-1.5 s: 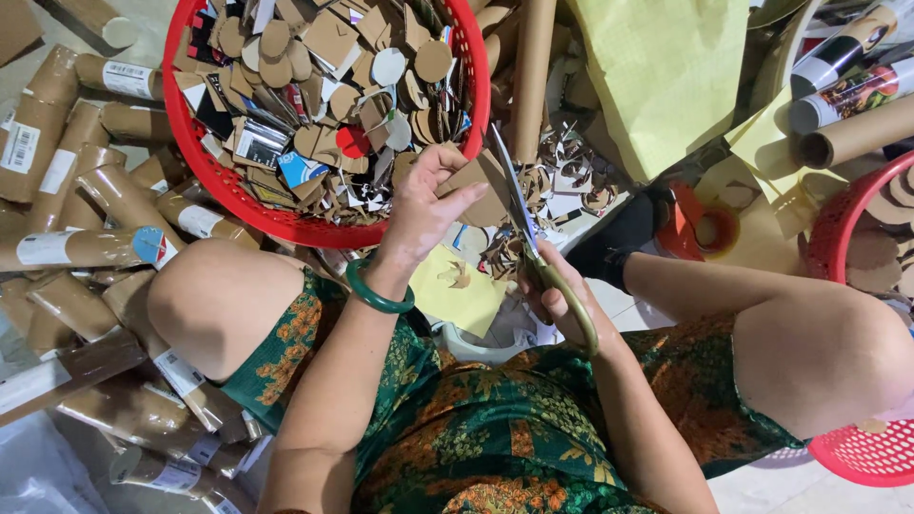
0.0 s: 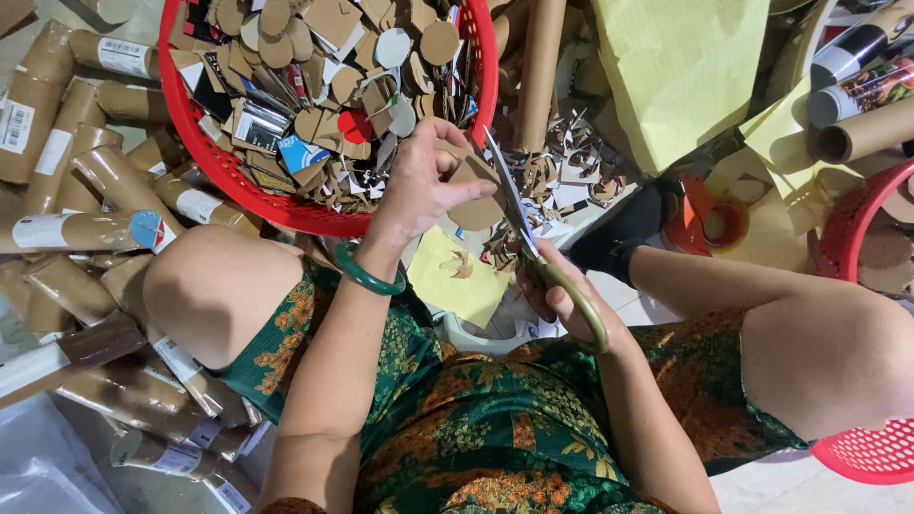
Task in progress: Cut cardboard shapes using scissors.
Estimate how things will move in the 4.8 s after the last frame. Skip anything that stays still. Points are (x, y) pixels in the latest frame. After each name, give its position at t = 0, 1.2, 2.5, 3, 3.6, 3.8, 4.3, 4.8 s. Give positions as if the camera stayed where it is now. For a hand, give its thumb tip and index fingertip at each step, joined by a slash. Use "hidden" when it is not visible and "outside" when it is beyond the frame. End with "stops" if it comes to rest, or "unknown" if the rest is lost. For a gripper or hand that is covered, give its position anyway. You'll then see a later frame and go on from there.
gold-handled scissors: (531, 251) (539, 252) (536, 247) (551, 230) (545, 236) stops
brown cardboard piece: (476, 196) (488, 206) (480, 188) (421, 113) hidden hidden hidden hidden
brown cardboard piece: hidden (446, 156) (446, 156) (446, 156) (452, 162) (455, 144) (502, 171) (497, 167)
left hand: (489, 185)/(462, 142) (495, 214)/(501, 185) (477, 178)/(475, 165) (402, 121)/(399, 103) (446, 183)/(429, 152) (444, 154)/(440, 141) (489, 179)/(489, 155) (489, 172)/(490, 147)
right hand: (559, 298)/(515, 242) (562, 304)/(527, 231) (559, 280)/(520, 258) (559, 235)/(533, 233) (544, 264)/(541, 217) (543, 272)/(538, 220) (543, 282)/(539, 217) (548, 276)/(524, 227)

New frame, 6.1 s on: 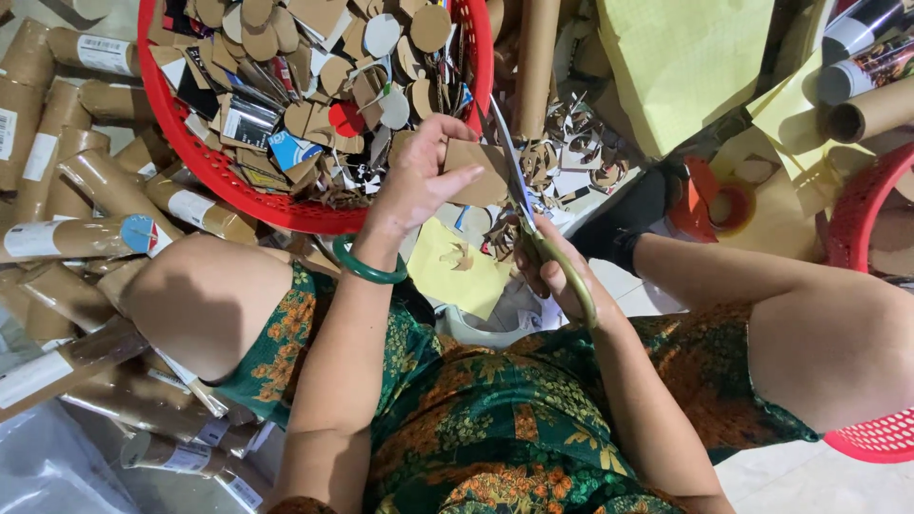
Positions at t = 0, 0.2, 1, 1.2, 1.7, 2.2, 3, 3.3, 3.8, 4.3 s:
brown cardboard piece: (477, 171) (474, 167) (468, 169) (467, 171) (472, 154) (474, 158) (473, 176) (464, 169) (467, 179) (473, 186)
left hand: (479, 170)/(469, 137) (473, 159)/(457, 127) (476, 158)/(476, 135) (478, 157)/(462, 125) (487, 166)/(483, 142) (488, 172)/(487, 151) (490, 195)/(492, 169) (474, 178)/(476, 150) (478, 188)/(483, 157) (483, 194)/(488, 170)

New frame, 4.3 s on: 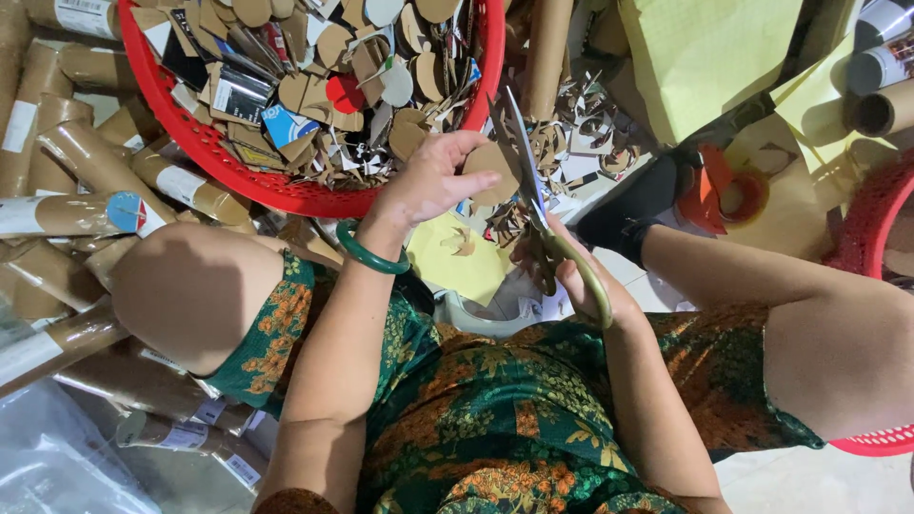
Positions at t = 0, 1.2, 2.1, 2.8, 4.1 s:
gold-handled scissors: (544, 228) (551, 215) (559, 215) (656, 133) (558, 164)
white and green cardboard scrap: hidden (373, 73) (497, 107) hidden hidden
brown cardboard piece: hidden hidden hidden (447, 9) (513, 26)
left hand: (497, 180)/(504, 155) (402, 135)/(398, 108) (469, 115)/(440, 91) outside (503, 28)/outside
right hand: (569, 273)/(535, 209) (548, 223)/(530, 216) (570, 259)/(541, 189) (618, 177)/(625, 114) (558, 228)/(543, 112)

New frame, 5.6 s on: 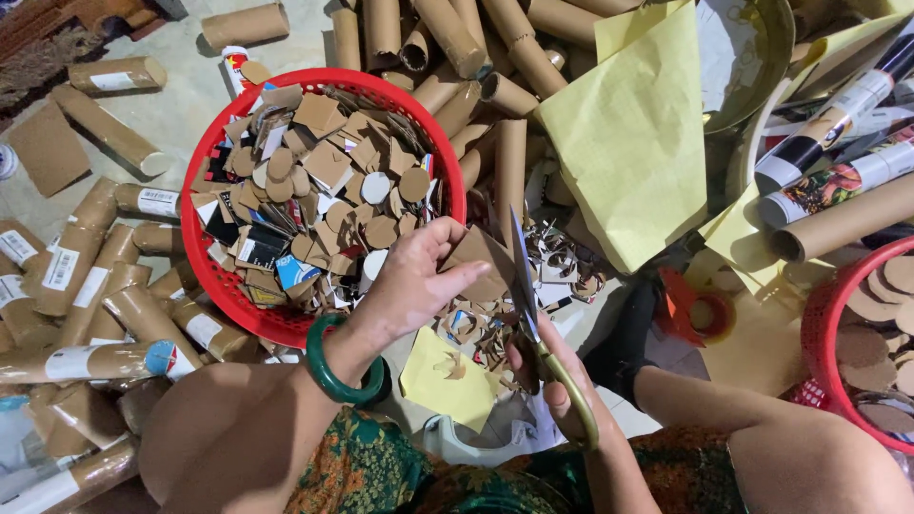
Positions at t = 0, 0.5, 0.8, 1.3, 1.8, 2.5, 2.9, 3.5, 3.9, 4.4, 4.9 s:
gold-handled scissors: (534, 340) (537, 337) (526, 341) (524, 336) (522, 337) (524, 335) (523, 334) (522, 334) (520, 321) (553, 305) (553, 313)
brown cardboard piece: (478, 266) (466, 271) (468, 279) (466, 267) (468, 267) (470, 265) (462, 258) (459, 261) (473, 266) (444, 219) (394, 222)
left hand: (483, 267)/(481, 249) (475, 272)/(482, 252) (478, 284)/(481, 264) (477, 276)/(474, 252) (483, 276)/(476, 245) (479, 271)/(483, 257) (465, 266)/(475, 242) (460, 263)/(471, 250) (474, 265)/(477, 253) (432, 206)/(436, 203) (374, 218)/(376, 197)
right hand: (558, 394)/(508, 315) (564, 385)/(522, 302) (537, 412)/(512, 293) (544, 404)/(513, 302) (536, 390)/(499, 313) (546, 396)/(507, 305) (542, 393)/(499, 313) (541, 390)/(497, 321) (544, 377)/(496, 306) (559, 350)/(530, 292) (559, 346)/(534, 294)

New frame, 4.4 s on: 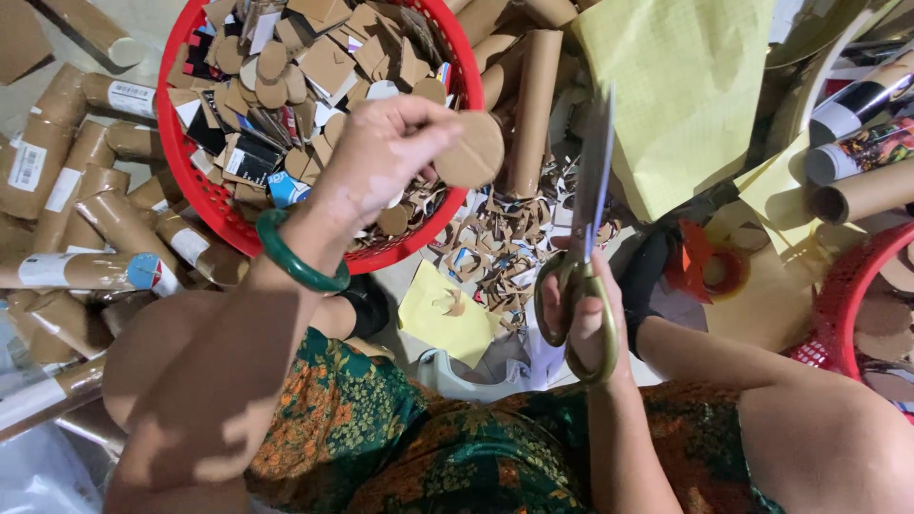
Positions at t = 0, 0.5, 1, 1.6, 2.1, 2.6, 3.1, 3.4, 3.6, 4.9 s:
gold-handled scissors: (583, 257) (582, 266) (567, 275) (556, 299) (584, 313) (605, 329) (585, 325) (584, 328) (586, 329) (583, 305)
brown cardboard piece: (468, 148) (409, 148) (427, 182) hidden hidden hidden hidden hidden hidden hidden
brown cardboard piece: hidden hidden hidden (475, 151) (549, 222) (555, 228) (520, 222) (523, 239) (524, 246) (530, 209)
left hand: (457, 131)/(462, 128) (387, 140)/(390, 116) (390, 193)/(384, 180) (458, 160)/(435, 121) (530, 229)/(529, 175) (537, 234)/(539, 178) (507, 211)/(512, 176) (514, 220)/(528, 194) (518, 228)/(529, 204) (539, 220)/(542, 199)
right hand: (590, 307)/(555, 241) (588, 303)/(559, 244) (559, 306)/(545, 264) (579, 358)/(532, 254) (590, 403)/(586, 268) (620, 422)/(572, 276) (592, 399)/(560, 295) (604, 430)/(560, 284) (610, 430)/(567, 284) (596, 368)/(555, 283)

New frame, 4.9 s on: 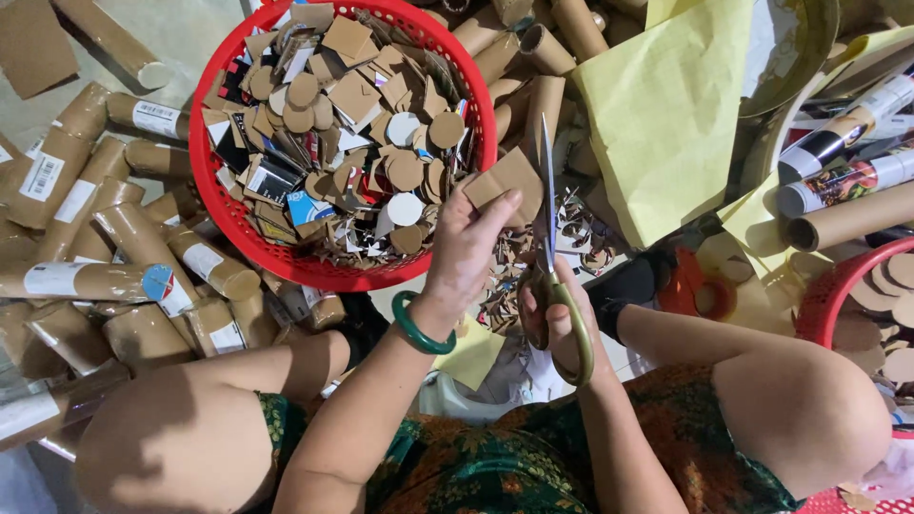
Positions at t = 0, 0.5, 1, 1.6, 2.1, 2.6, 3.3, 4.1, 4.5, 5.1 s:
gold-handled scissors: (550, 271) (545, 274) (543, 277) (549, 276) (552, 278) (552, 276) (609, 239) (546, 217) (535, 221) (534, 222)
brown cardboard piece: (506, 187) (500, 193) (491, 196) (497, 195) (499, 206) (506, 215) (537, 112) hidden hidden hidden
left hand: (513, 196)/(515, 180) (506, 204)/(511, 183) (498, 205)/(502, 180) (501, 207)/(502, 172) (499, 216)/(499, 184) (504, 216)/(506, 193) (533, 104)/(537, 95) (440, 112)/(422, 62) (454, 87)/(462, 74) (427, 180)/(434, 161)
right hand: (561, 316)/(525, 260) (555, 337)/(531, 244) (557, 330)/(521, 256) (573, 324)/(520, 269) (576, 325)/(522, 265) (579, 325)/(523, 254) (634, 267)/(581, 228) (572, 237)/(530, 213) (542, 234)/(521, 219) (524, 242)/(522, 217)

